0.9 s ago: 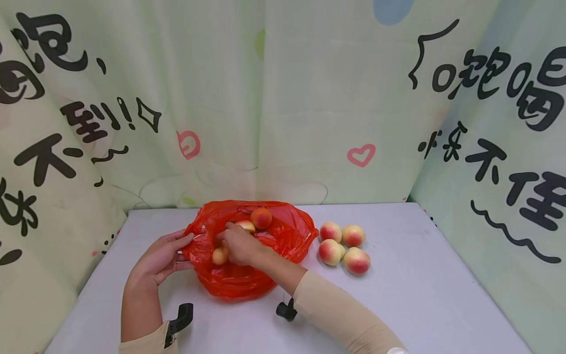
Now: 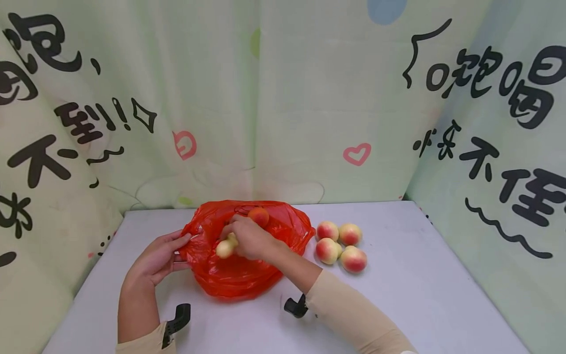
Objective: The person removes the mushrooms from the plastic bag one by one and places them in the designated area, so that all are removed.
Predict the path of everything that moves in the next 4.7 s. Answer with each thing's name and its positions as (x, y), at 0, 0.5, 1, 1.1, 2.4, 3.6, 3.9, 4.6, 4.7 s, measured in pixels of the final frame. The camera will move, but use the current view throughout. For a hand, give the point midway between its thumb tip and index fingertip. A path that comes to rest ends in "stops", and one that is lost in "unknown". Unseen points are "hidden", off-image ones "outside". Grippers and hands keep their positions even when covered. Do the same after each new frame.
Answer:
cream toy mushroom with pinkish cap: (228, 245) (236, 241) (247, 237) (249, 235) (311, 222) (357, 215) (365, 215) (372, 218) (372, 219)
right hand: (236, 245) (243, 241) (253, 236) (256, 236) (315, 224) (361, 218) (368, 217) (376, 220) (375, 221)

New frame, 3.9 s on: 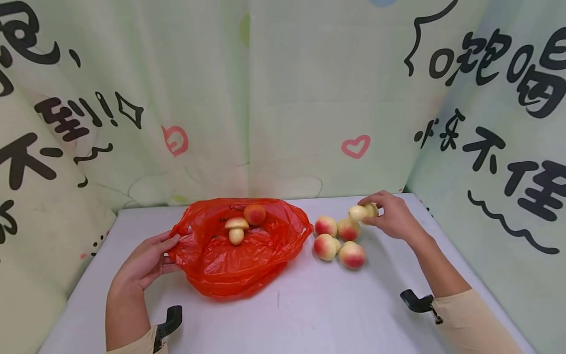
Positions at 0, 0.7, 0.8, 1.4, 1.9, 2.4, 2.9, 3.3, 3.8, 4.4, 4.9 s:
cream toy mushroom with pinkish cap: (363, 212) (372, 215) (371, 215) (369, 223) stops
right hand: (368, 213) (375, 215) (375, 216) (373, 221) (373, 220) (373, 219) (373, 218) (374, 216) (363, 208) (321, 206) (282, 212)

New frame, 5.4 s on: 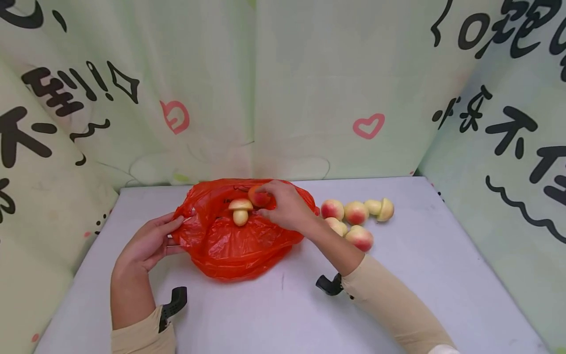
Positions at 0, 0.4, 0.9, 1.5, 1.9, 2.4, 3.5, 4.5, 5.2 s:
cream toy mushroom with pinkish cap: (241, 210) (241, 210) (238, 211) (238, 211) (237, 211) (237, 211) (245, 208) (279, 200) (319, 199)
right hand: (266, 202) (252, 206) (245, 208) (242, 210) (241, 210) (241, 212) (249, 208) (284, 201) (324, 200)

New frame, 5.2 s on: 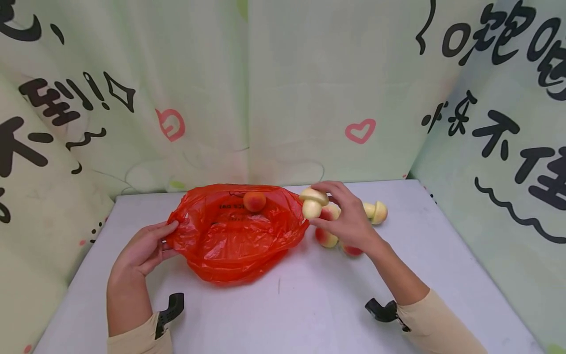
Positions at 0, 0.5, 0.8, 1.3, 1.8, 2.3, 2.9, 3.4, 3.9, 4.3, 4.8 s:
cream toy mushroom with pinkish cap: (312, 203) (325, 205) (335, 205) (354, 214) (368, 222) (380, 230) (377, 236) stops
right hand: (317, 203) (331, 205) (341, 205) (359, 214) (372, 222) (383, 230) (381, 236) (379, 237) (377, 239) (376, 238) (371, 231)

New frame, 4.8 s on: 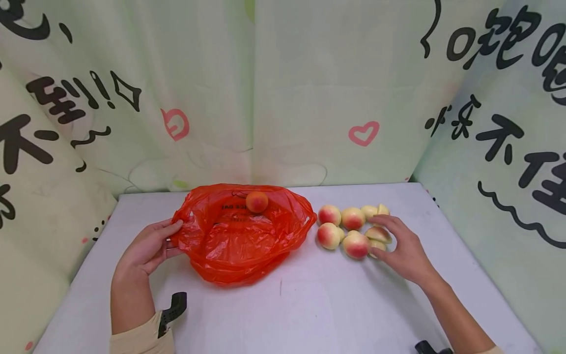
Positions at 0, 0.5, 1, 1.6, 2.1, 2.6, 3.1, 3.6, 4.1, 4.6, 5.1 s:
right hand: (373, 234) (358, 226) (332, 216) (304, 210) (283, 205) (268, 202) (256, 201) stops

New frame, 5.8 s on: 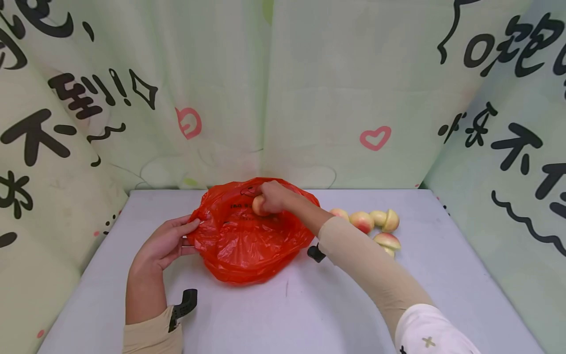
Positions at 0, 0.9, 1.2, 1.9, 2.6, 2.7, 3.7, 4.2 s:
cream toy mushroom with red-blushed cap: (261, 206) (264, 212) (268, 212) (285, 215) (313, 229) (315, 232) (334, 259) (335, 265)
right hand: (267, 202) (268, 209) (273, 209) (290, 211) (320, 228) (322, 230) (340, 255) (339, 261)

